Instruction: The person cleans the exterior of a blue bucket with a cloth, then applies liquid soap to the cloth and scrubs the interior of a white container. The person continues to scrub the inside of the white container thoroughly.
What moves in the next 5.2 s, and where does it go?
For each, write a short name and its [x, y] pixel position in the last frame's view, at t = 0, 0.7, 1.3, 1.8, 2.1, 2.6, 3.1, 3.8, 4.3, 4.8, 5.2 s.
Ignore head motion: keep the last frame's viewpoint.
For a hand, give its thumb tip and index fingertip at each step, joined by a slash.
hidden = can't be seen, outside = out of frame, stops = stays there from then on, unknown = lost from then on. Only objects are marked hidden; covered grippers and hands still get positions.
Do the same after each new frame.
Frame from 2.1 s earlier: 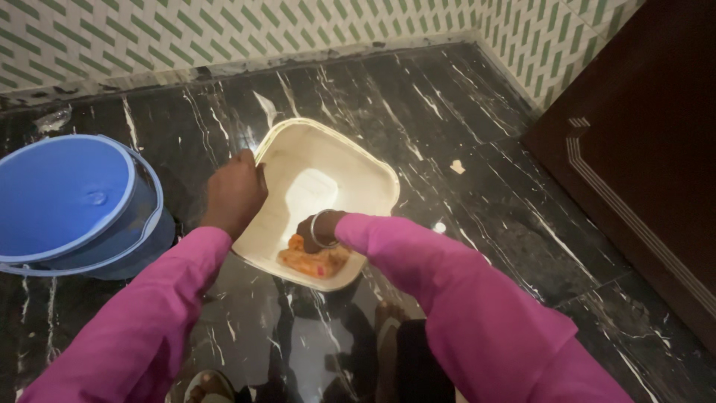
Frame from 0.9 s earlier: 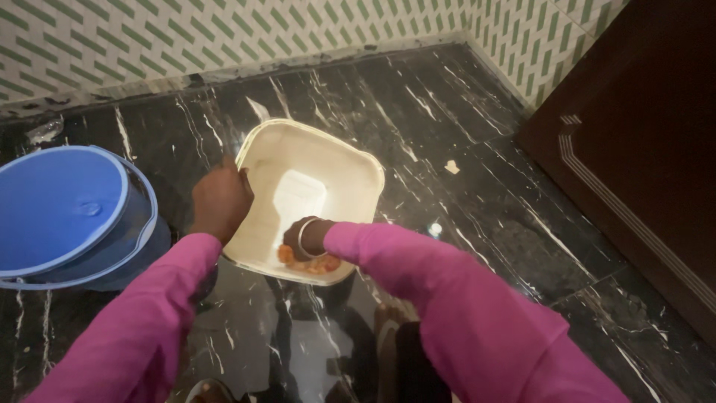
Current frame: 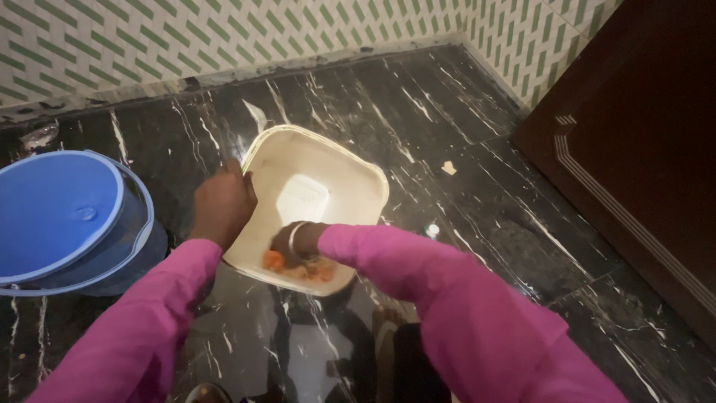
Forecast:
white plastic bin: [305, 208] [306, 207] [306, 206] [304, 212] [302, 209] [297, 205] [286, 218] [274, 199] [281, 217] [280, 231] [288, 222]
orange cloth: [296, 268] [312, 265] [284, 258] [286, 267] [266, 256] [299, 261] [297, 259] [287, 236] [300, 248] [302, 232] [308, 242]
left hand: [250, 177]/[237, 175] [250, 178]/[238, 178] [248, 177]/[237, 177] [250, 180]/[238, 180] [246, 181]/[234, 179] [240, 182]/[222, 182] [234, 215]/[228, 231] [233, 219]/[224, 218] [240, 230]/[208, 213] [221, 219]/[206, 188] [237, 214]/[238, 182]
right hand: [285, 268]/[279, 254] [310, 264]/[304, 260] [278, 260]/[275, 245] [275, 267]/[264, 245] [243, 250]/[244, 236] [314, 264]/[293, 260] [323, 271]/[318, 257] [311, 260]/[290, 251] [327, 260]/[302, 252] [308, 229]/[297, 217] [310, 255]/[299, 240]

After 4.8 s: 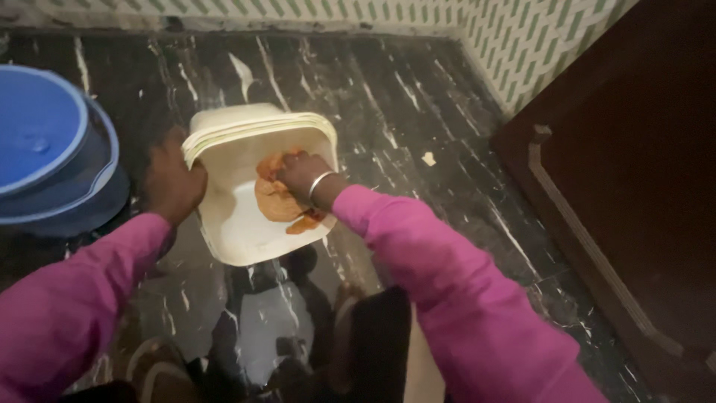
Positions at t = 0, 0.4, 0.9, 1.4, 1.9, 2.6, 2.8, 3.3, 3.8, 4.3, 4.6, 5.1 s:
white plastic bin: [261, 185] [271, 177] [276, 175] [271, 176] [276, 177] [273, 174] stops
orange cloth: [282, 191] [286, 203] [249, 217] [289, 176] [239, 203] [299, 163] [277, 197] [286, 190] [235, 175] [266, 201] [293, 191] [271, 222]
left hand: [201, 162]/[188, 127] [219, 159]/[225, 126] [216, 159]/[222, 125] [215, 160]/[219, 126] [221, 161]/[221, 123] [217, 155]/[221, 122] [216, 151]/[219, 120] [224, 151]/[213, 134] [221, 138]/[207, 122] [212, 135]/[199, 123] [229, 130]/[203, 119] [230, 134]/[206, 121]
right hand: [288, 189]/[278, 176] [286, 216]/[276, 200] [263, 232]/[249, 212] [294, 187]/[292, 171] [228, 191]/[231, 193] [287, 189]/[285, 170] [275, 209]/[266, 178] [300, 195]/[289, 172] [232, 167]/[230, 157] [297, 209]/[292, 192] [298, 201]/[293, 188] [281, 225]/[272, 206]

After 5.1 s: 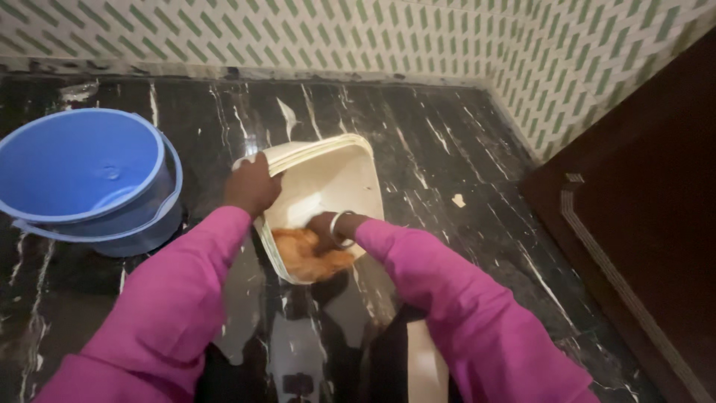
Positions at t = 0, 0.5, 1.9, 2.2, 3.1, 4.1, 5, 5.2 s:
white plastic bin: [315, 205] [316, 201] [316, 199] [312, 194] [309, 203] [301, 193] [303, 215] [306, 204]
orange cloth: [308, 254] [329, 222] [321, 234] [339, 210] [328, 200] [313, 245] [313, 251] [315, 241]
left hand: [280, 172]/[261, 161] [288, 174]/[261, 168] [278, 176]/[280, 161] [279, 176]/[281, 161] [272, 179]/[260, 159] [262, 192]/[235, 223] [248, 194]/[243, 182] [250, 185]/[238, 185]
right hand: [318, 258]/[309, 239] [345, 244]/[325, 219] [357, 238]/[346, 226] [339, 223]/[338, 212] [341, 218]/[340, 207] [316, 232]/[311, 214] [320, 259]/[323, 240] [332, 247]/[326, 232]

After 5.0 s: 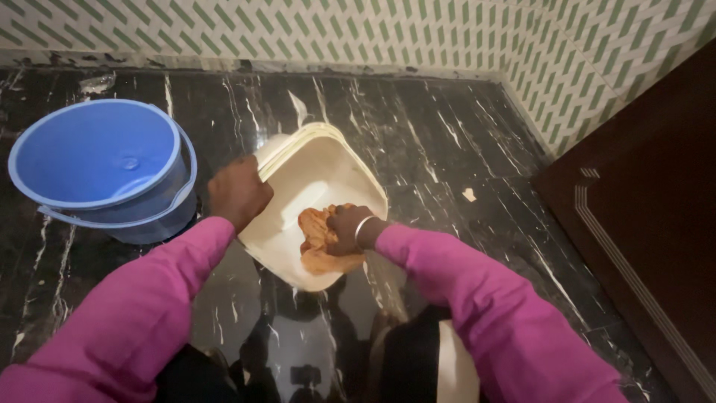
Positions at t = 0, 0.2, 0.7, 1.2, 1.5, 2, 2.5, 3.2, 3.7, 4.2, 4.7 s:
white plastic bin: [313, 204] [316, 193] [325, 192] [319, 201] [325, 204] [319, 218] [321, 214] [326, 207] [327, 217] [328, 203] [315, 179]
orange cloth: [322, 240] [325, 230] [334, 225] [307, 250] [348, 219] [291, 261] [322, 240] [344, 231] [296, 258] [335, 225] [327, 214]
left hand: [259, 183]/[255, 171] [261, 174]/[249, 174] [272, 188]/[262, 202] [260, 179]/[246, 174] [263, 183]/[249, 168] [257, 183]/[246, 167] [254, 188]/[241, 166] [261, 183]/[249, 165] [258, 193]/[249, 180] [268, 174]/[252, 161] [272, 163]/[262, 146]
right hand: [329, 248]/[333, 229] [342, 236]/[335, 222] [337, 240]/[340, 228] [324, 256]/[316, 241] [352, 232]/[356, 224] [305, 272]/[289, 254] [332, 262]/[323, 250] [352, 245]/[355, 233] [303, 269]/[292, 254] [344, 244]/[340, 237] [342, 225]/[337, 215]

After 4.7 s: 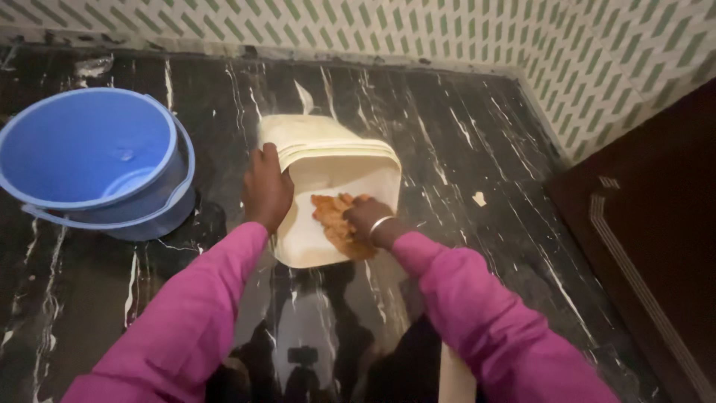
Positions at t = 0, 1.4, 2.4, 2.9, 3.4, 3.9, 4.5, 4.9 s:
white plastic bin: [330, 190] [325, 194] [336, 209] [331, 205] [333, 206] [327, 202] [331, 206] [325, 192]
orange cloth: [339, 223] [305, 227] [293, 232] [334, 232] [308, 243] [338, 229] [331, 236] [311, 220]
left hand: [285, 171]/[275, 153] [279, 173]/[258, 169] [289, 192]/[270, 195] [283, 188]/[270, 198] [289, 188]/[284, 192] [282, 194]/[262, 198] [278, 202]/[262, 206] [266, 207]/[254, 211]
right hand: [354, 235]/[349, 224] [301, 238]/[298, 221] [288, 241]/[285, 236] [347, 246]/[352, 240] [314, 263]/[303, 240] [345, 253]/[347, 243] [343, 260]/[347, 229] [305, 254]/[301, 238]

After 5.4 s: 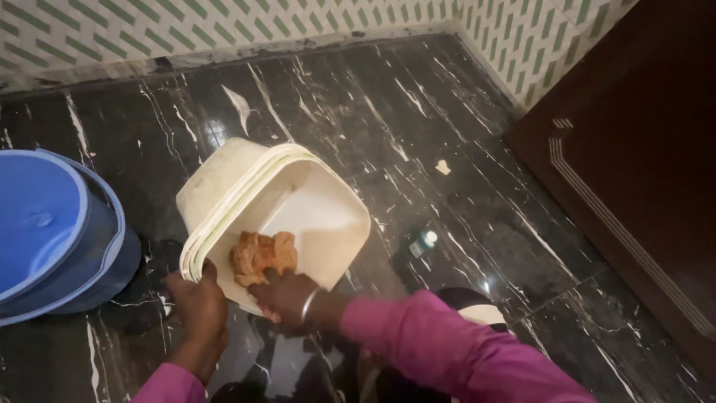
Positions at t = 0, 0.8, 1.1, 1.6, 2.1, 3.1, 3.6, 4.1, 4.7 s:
white plastic bin: [273, 226] [246, 245] [259, 240] [268, 243] [268, 246] [268, 251] [271, 250] [274, 247] [265, 242]
orange cloth: [262, 257] [263, 261] [285, 239] [245, 287] [259, 268] [248, 268] [261, 237] [271, 233] [248, 282]
left hand: [209, 260]/[195, 265] [186, 216]/[161, 221] [194, 216]/[172, 227] [206, 229]/[185, 238] [212, 232]/[186, 243] [214, 235]/[196, 245] [222, 252]/[201, 248] [224, 245]/[203, 243] [215, 246]/[191, 239]
right hand: [276, 330]/[256, 297] [276, 312]/[267, 299] [299, 269]/[294, 258] [261, 314]/[246, 303] [255, 318]/[241, 301] [245, 284]/[245, 277] [271, 250]/[271, 232] [288, 231]/[293, 224] [280, 317]/[273, 311]

